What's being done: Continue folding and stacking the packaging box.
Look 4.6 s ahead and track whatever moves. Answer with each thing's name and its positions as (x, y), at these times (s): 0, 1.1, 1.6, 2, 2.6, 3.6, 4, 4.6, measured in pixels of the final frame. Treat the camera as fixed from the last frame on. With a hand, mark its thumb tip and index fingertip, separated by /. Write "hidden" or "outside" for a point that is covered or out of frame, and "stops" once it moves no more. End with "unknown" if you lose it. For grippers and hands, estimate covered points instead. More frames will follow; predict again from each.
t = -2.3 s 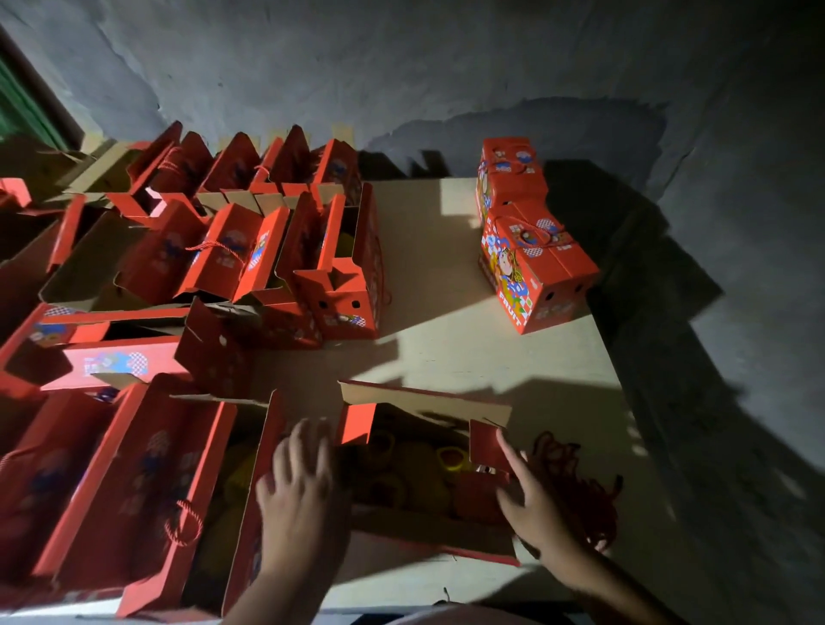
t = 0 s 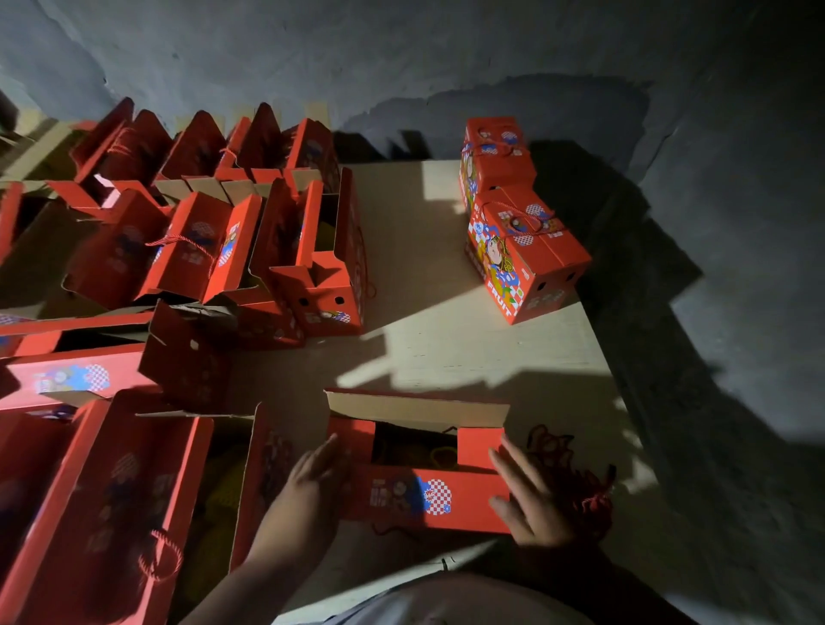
red fruit gift box with rope handle: (419, 470) (423, 471) (419, 474) (417, 474) (414, 474) (414, 477) (412, 475) (405, 458)
left hand: (342, 482)/(350, 439) (369, 462)/(373, 405) (380, 481)/(366, 425) unknown
right hand: (491, 495)/(502, 437) (478, 459)/(466, 417) (461, 509)/(467, 437) unknown

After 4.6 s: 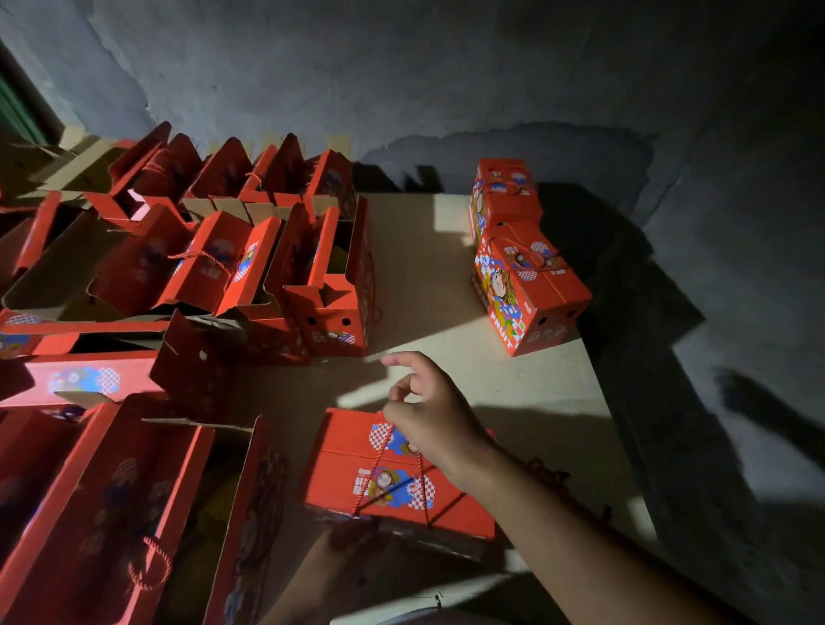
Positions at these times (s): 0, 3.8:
red fruit gift box with rope handle: (400, 479) (445, 208)

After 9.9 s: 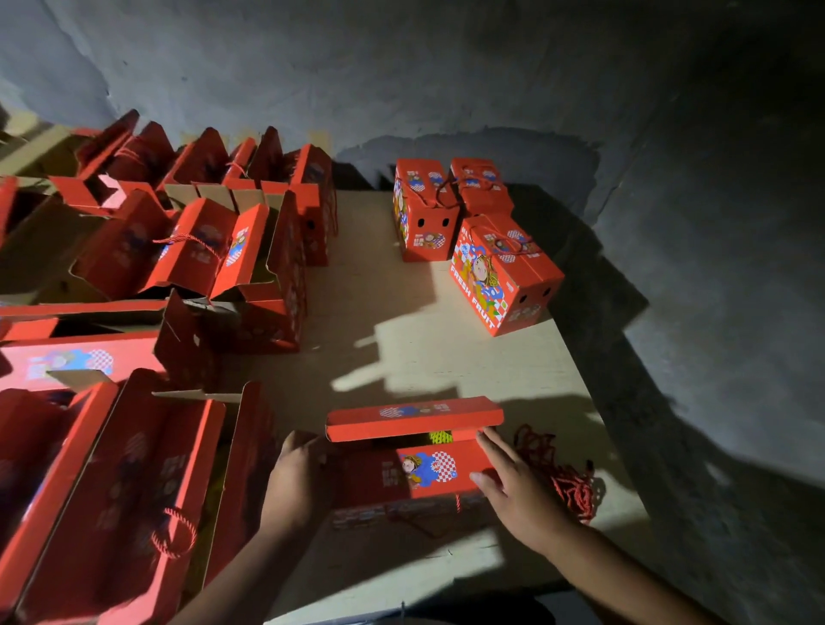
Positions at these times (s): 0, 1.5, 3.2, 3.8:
left hand: (328, 471)/(340, 462) (376, 444)/(363, 393) (349, 429)/(356, 459) (347, 428)/(349, 464)
right hand: (472, 471)/(479, 424) (453, 433)/(450, 388) (481, 466)/(453, 495) (450, 408)/(429, 391)

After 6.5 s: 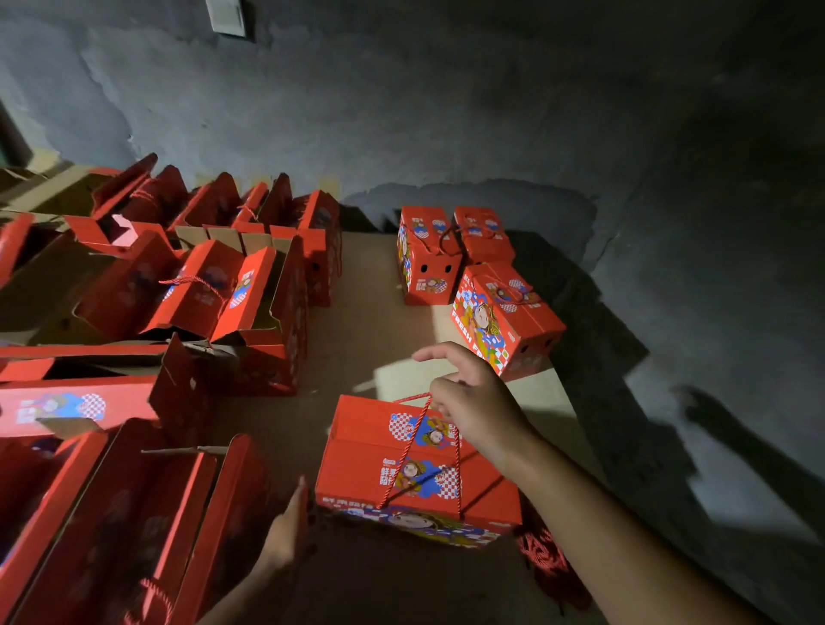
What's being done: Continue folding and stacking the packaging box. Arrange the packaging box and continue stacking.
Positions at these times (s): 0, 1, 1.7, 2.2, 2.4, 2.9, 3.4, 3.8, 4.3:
red fruit gift box with rope handle: (419, 470) (425, 484) (425, 486) (422, 489) (422, 487) (423, 480) (432, 416) (437, 364) (439, 323)
left hand: (314, 493)/(312, 495) (402, 564)/(403, 485) (416, 584)/(390, 471) unknown
right hand: (438, 391)/(410, 357) (433, 430)/(425, 404) (470, 493)/(461, 475) outside unknown

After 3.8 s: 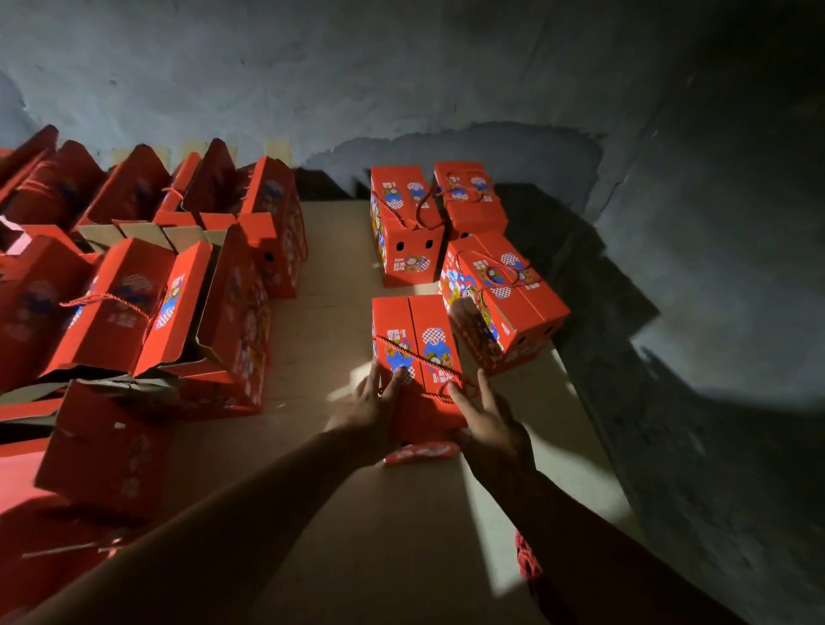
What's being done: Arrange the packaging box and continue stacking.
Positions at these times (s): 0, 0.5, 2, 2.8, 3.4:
red fruit gift box with rope handle: (419, 371) (421, 315) (427, 295) stops
red fruit gift box with rope handle: (209, 322) (209, 322) (206, 321) (250, 340) (322, 407)
left hand: (406, 441)/(401, 363) (409, 367)/(409, 301) (217, 313)/(208, 321) (241, 371)/(245, 359) (355, 458)/(360, 463)
right hand: (447, 422)/(451, 378) (463, 337)/(457, 313) (341, 361)/(360, 300) (366, 379)/(390, 321) (417, 425)/(430, 370)

